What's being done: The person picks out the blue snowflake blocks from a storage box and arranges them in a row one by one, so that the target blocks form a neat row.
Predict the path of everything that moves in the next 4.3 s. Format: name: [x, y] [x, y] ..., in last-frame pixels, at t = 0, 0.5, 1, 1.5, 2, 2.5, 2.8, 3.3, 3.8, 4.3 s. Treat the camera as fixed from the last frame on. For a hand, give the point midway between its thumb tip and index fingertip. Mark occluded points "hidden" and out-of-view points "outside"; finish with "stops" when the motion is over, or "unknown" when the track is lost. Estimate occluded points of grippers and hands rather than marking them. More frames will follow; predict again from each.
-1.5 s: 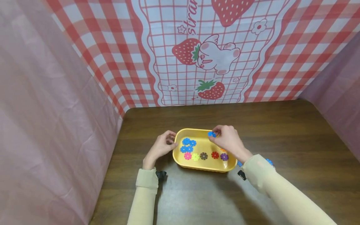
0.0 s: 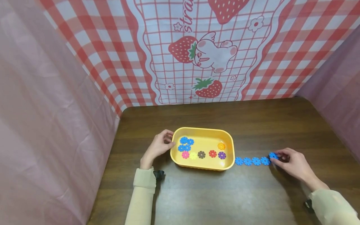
right hand: [275, 157] [275, 159] [275, 159] [271, 151] [242, 140] [208, 138] [195, 140] [187, 146] [184, 148] [184, 148]

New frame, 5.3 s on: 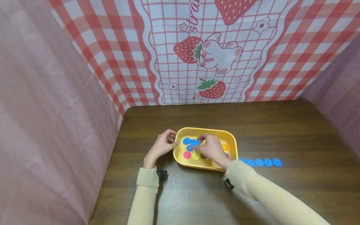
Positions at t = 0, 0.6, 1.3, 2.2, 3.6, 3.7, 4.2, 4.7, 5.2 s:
blue snowflake block: [195, 143] [226, 137] [272, 149] [287, 160] stops
right hand: [199, 144] [229, 138] [274, 149] [289, 160] [268, 135] [260, 133] [225, 134] [205, 138] [196, 144]

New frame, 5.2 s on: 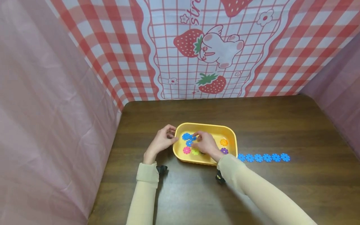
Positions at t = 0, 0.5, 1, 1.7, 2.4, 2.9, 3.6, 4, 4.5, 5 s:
blue snowflake block: [190, 143] [190, 143] [190, 143] [190, 143] [193, 141] [204, 137] [229, 133] [251, 133] [278, 141] [291, 149]
right hand: [196, 141] [192, 144] [194, 144] [191, 144] [195, 142] [206, 137] [231, 133] [252, 134] [278, 141] [291, 148]

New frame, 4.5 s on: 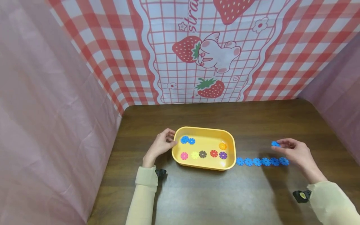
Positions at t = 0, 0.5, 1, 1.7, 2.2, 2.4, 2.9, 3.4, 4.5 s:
blue snowflake block: [276, 144] [288, 152] [292, 157] [293, 161] stops
right hand: [276, 144] [290, 151] [295, 156] [295, 158] [296, 156] [291, 150] [261, 138] [233, 134] [196, 142]

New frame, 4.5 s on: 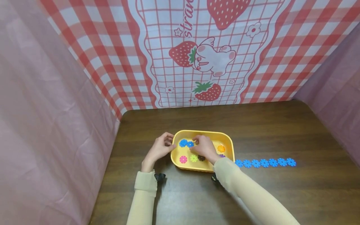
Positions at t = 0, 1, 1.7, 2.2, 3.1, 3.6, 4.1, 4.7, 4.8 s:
blue snowflake block: [191, 144] [191, 144] [196, 145] [205, 143] [240, 137] [270, 142] [291, 151] [300, 158] [300, 160]
right hand: [194, 144] [193, 144] [201, 147] [208, 143] [243, 138] [271, 142] [291, 151] [301, 157] [303, 158]

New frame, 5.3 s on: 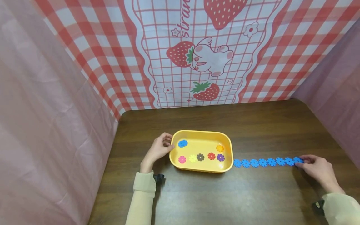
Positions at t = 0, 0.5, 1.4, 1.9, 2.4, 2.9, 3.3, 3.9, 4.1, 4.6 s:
right hand: [300, 158] [301, 158] [286, 147] [269, 141] [247, 136] [221, 136] [200, 141] [188, 144] stops

